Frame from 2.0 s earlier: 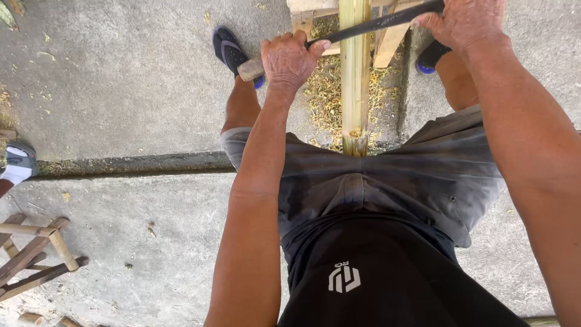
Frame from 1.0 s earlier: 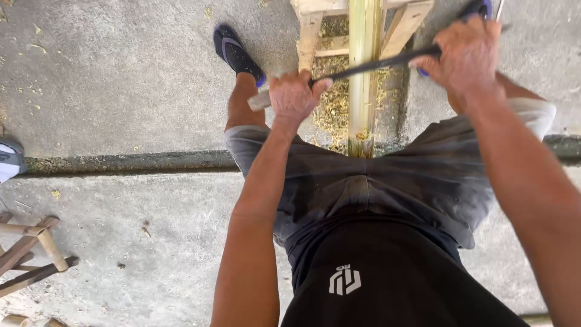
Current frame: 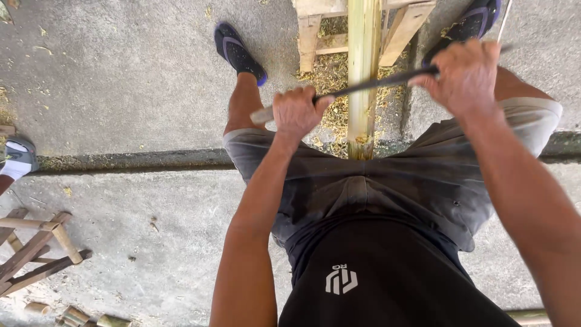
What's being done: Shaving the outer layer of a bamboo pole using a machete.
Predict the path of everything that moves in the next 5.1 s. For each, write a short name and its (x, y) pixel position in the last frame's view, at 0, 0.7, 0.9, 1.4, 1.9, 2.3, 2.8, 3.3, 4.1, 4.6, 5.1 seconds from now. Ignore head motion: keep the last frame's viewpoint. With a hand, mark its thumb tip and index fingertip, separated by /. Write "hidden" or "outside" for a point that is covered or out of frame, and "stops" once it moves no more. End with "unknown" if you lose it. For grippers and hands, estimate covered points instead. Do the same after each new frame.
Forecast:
machete with wooden handle: (377, 83) (377, 72) (372, 47) (379, 102) (382, 109) (383, 120) (382, 25) (373, 139) outside outside outside
left hand: (332, 98)/(309, 106) (334, 82)/(308, 89) (335, 70)/(310, 76) (339, 109)/(315, 113) (340, 123)/(316, 128) (341, 132)/(318, 134) (333, 58)/(312, 62) (334, 144)/(314, 141) outside/(279, 4) outside outside
right hand: (415, 80)/(445, 77) (419, 70)/(445, 57) (418, 58)/(446, 45) (421, 107)/(441, 91) (409, 117)/(439, 112) (412, 128)/(439, 120) (422, 32)/(454, 20) (404, 144)/(429, 138) outside outside outside

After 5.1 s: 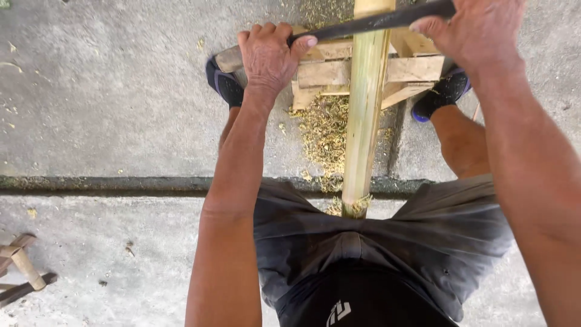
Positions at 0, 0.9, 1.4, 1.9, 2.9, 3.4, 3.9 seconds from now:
machete with wooden handle: (361, 25) (360, 60) (361, 73) (370, 84) (370, 123) (372, 138) (385, 175)
left hand: (316, 43)/(290, 36) (310, 83)/(283, 83) (318, 108)/(289, 113) (325, 113)/(295, 118) (321, 145)/(296, 150) (326, 162)/(299, 164) (347, 206)/(316, 197)
right hand: (422, 27)/outside (412, 71)/(436, 55) (410, 59)/(434, 49) unknown

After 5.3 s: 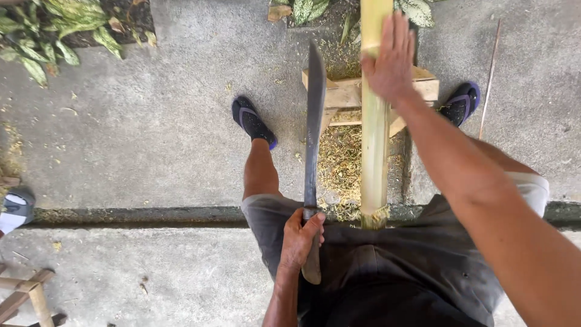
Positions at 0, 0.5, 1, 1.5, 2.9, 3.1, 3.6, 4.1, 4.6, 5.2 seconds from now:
machete with wooden handle: (311, 159) (355, 91) (352, 89) (353, 88) (354, 72) (356, 75) (355, 67) (358, 66) (361, 54) (367, 74)
left hand: (322, 213)/(320, 218) (316, 146)/(304, 132) (290, 103)/(287, 105) (286, 93)/(285, 94) (287, 79)/(289, 80) (293, 72)/(294, 74) (296, 69)/(297, 70) (299, 68)/(298, 69) (307, 61)/(307, 55) (303, 74)/(301, 72)
right hand: (365, 49)/(392, 15) (484, 32)/(522, 1) (415, 79)/(434, 51) (412, 87)/(429, 63) (420, 70)/(432, 52) (424, 64)/(434, 35) (426, 69)/(433, 50) (432, 64)/(441, 46) (442, 61)/(452, 37) (446, 75)/(461, 51)

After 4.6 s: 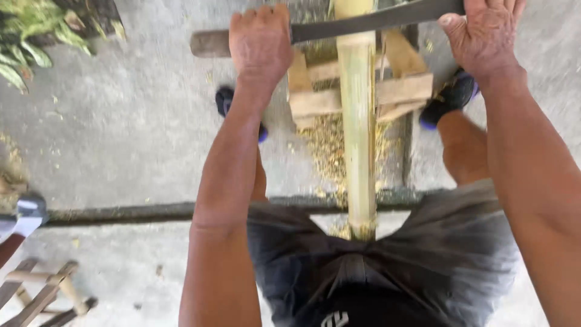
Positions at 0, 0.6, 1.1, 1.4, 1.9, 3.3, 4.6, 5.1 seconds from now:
machete with wooden handle: (345, 26) (352, 52) (354, 50) (356, 41) (356, 24) (352, 50) (353, 22) (367, 29)
left hand: (279, 39)/(278, 32) (278, 52)/(275, 51) (288, 59)/(278, 54) (284, 54)/(279, 48) (286, 30)/(276, 32) (274, 52)/(275, 48) (307, 43)/(278, 50) (307, 52)/(282, 58)
right hand: (450, 29)/outside (449, 56)/(474, 18) (438, 58)/(468, 23) (443, 58)/(473, 22) (445, 38)/outside (453, 53)/(469, 26) (445, 18)/outside (427, 26)/(455, 5)

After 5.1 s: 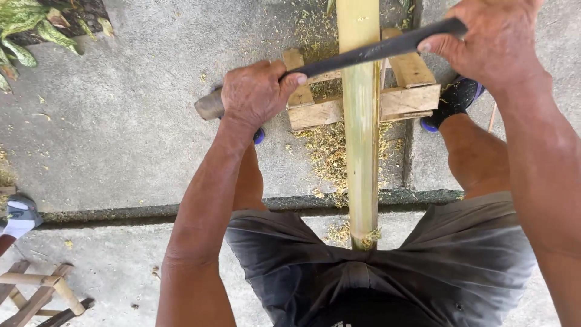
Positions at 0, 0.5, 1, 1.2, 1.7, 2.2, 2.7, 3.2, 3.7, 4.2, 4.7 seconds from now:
machete with wooden handle: (361, 55) (360, 59) (358, 67) (355, 64) (345, 47) (333, 39) (340, 57) (345, 65) (272, 85) (251, 140) (272, 166)
left hand: (303, 79)/(278, 84) (302, 85)/(279, 91) (292, 89)/(280, 90) (289, 89)/(283, 85) (287, 82)/(275, 81) (289, 64)/(265, 75) (301, 73)/(268, 83) (295, 84)/(268, 94) (277, 151)/(277, 158) (276, 180)/(283, 188) (311, 216)/(300, 210)
right hand: (420, 52)/(448, 31) (439, 63)/(462, 37) (425, 68)/(476, 56) (430, 81)/(458, 56) (417, 84)/(448, 69) unknown

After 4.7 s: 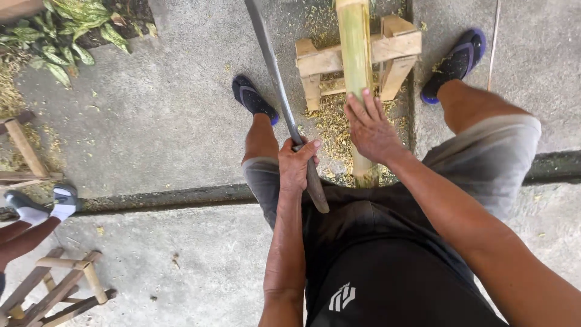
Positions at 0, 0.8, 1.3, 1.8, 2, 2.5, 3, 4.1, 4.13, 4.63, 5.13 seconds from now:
machete with wooden handle: (281, 95) (281, 145) (280, 128) (360, 99) (360, 110) (378, 111) (380, 110) (386, 124) (388, 129) (381, 134) (296, 107)
left hand: (317, 142)/(307, 142) (307, 162)/(304, 163) (296, 142)/(302, 150) (334, 124)/(318, 129) (335, 125)/(319, 128) (349, 125)/(331, 130) (348, 124)/(331, 129) (351, 137)/(334, 139) (351, 140)/(335, 141) (353, 144)/(339, 147) (306, 151)/(294, 155)
right hand: (350, 128)/(346, 101) (376, 164)/(379, 139) (377, 171)/(378, 169) (406, 91)/(417, 73) (406, 101)/(413, 84) (422, 106)/(430, 100) (421, 108)/(431, 98) (429, 121)/(439, 110) (430, 127)/(437, 113) (424, 129)/(425, 115) (358, 164)/(359, 137)

